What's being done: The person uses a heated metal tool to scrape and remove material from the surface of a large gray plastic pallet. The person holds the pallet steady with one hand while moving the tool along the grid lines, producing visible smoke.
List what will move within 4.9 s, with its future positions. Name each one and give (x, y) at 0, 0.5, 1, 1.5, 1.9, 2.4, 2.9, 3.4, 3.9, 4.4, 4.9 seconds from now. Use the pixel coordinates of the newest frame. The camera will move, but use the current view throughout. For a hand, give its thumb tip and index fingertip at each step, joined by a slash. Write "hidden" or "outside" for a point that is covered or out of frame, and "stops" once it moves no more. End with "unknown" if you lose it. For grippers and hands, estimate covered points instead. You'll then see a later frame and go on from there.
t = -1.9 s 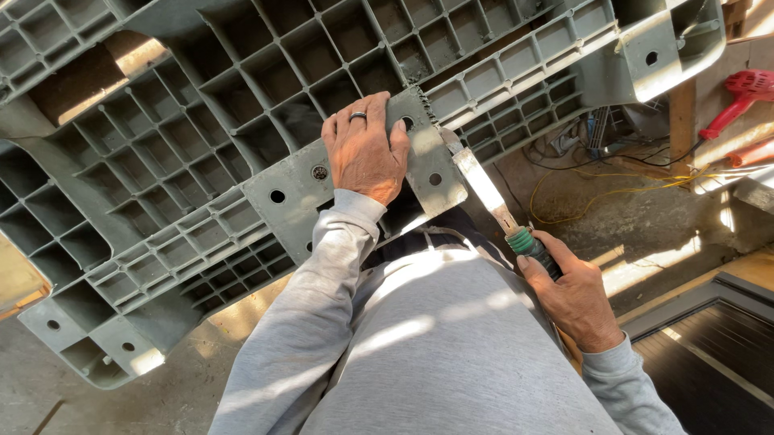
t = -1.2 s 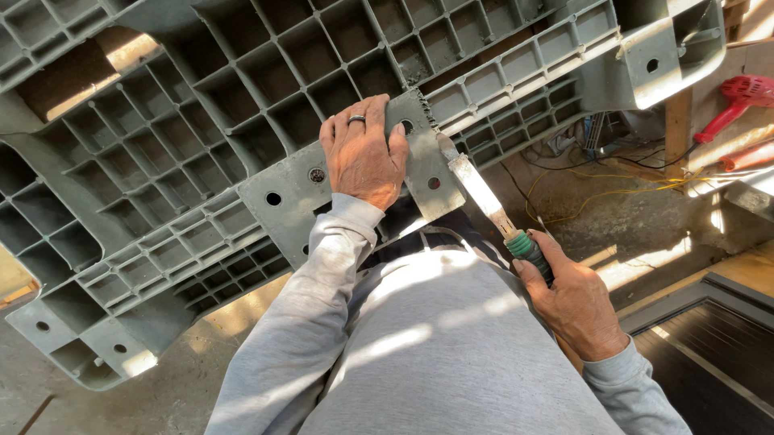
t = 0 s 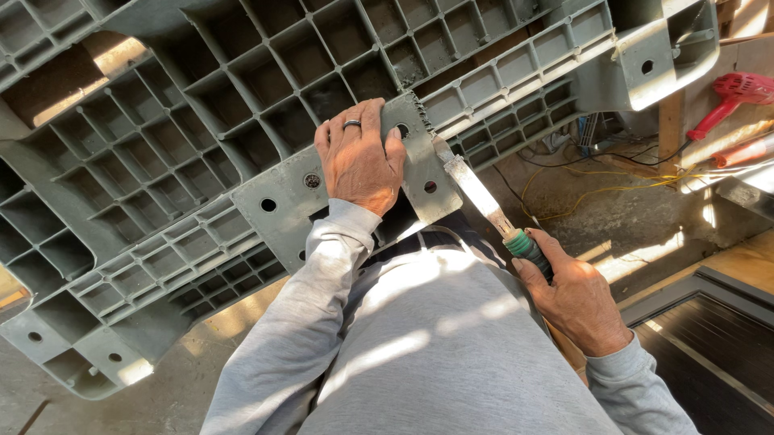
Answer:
green-handled soldering iron: (502, 225) (501, 224) (501, 223) (499, 226) (501, 223) (541, 223) (525, 223) (512, 224) (512, 219) (506, 215) (510, 213)
left hand: (395, 134)/(378, 102) (395, 135)/(378, 101) (396, 134)/(379, 101) (393, 134)/(379, 103) (395, 134)/(379, 104) (407, 128)/(384, 96) (403, 127)/(377, 98) (402, 123)/(380, 90) (403, 120)/(380, 84) (400, 117)/(378, 80) (397, 117)/(376, 82)
right hand: (519, 264)/(527, 234) (515, 263)/(525, 231) (516, 264)/(524, 233) (511, 265)/(521, 233) (514, 257)/(521, 230) (553, 261)/(552, 233) (541, 260)/(543, 229) (526, 262)/(533, 232) (528, 257)/(534, 227) (523, 254)/(529, 223) (528, 249)/(534, 217)

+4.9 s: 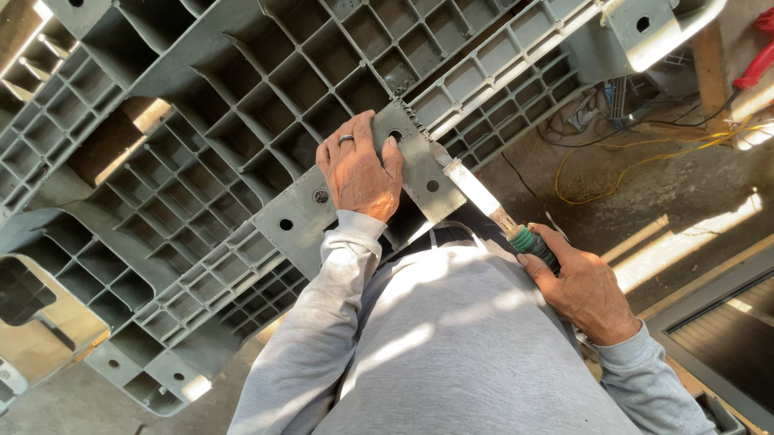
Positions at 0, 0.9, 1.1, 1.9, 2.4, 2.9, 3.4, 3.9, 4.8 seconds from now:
green-handled soldering iron: (507, 225) (517, 214) (520, 211) (534, 221) (515, 235) (518, 229) (523, 223) (532, 217) (542, 228)
left hand: (390, 144)/(368, 114) (387, 150)/(366, 124) (386, 150)/(365, 125) (388, 153)/(369, 126) (388, 155)/(369, 129) (390, 156)/(371, 131) (387, 158)/(365, 135) (385, 158)/(368, 146) (383, 151)/(369, 143)
right hand: (524, 261)/(531, 228) (540, 244)/(540, 214) (543, 242)/(542, 210) (553, 252)/(551, 224) (535, 268)/(534, 242) (538, 261)/(536, 235) (548, 252)/(540, 226) (558, 242)/(548, 216) (576, 237)/(561, 260)

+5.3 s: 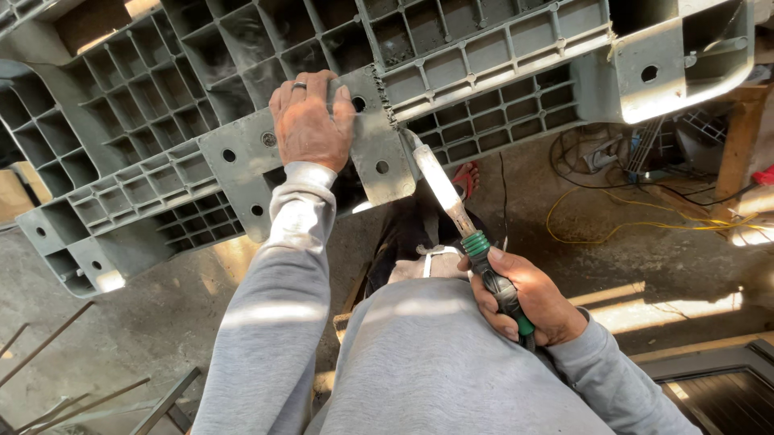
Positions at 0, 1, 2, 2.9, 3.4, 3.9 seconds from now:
green-handled soldering iron: (467, 227) (439, 228) (439, 220) (438, 204) (433, 213) (438, 201)
left hand: (342, 94)/(330, 82) (352, 84)/(339, 68) (344, 80)/(338, 67) (340, 75)/(334, 61) stops
right hand: (495, 245)/(462, 267) (465, 254)/(431, 270) (456, 254)/(427, 256) (440, 242)/(435, 235) (444, 249)/(430, 241) (442, 241)/(445, 225)

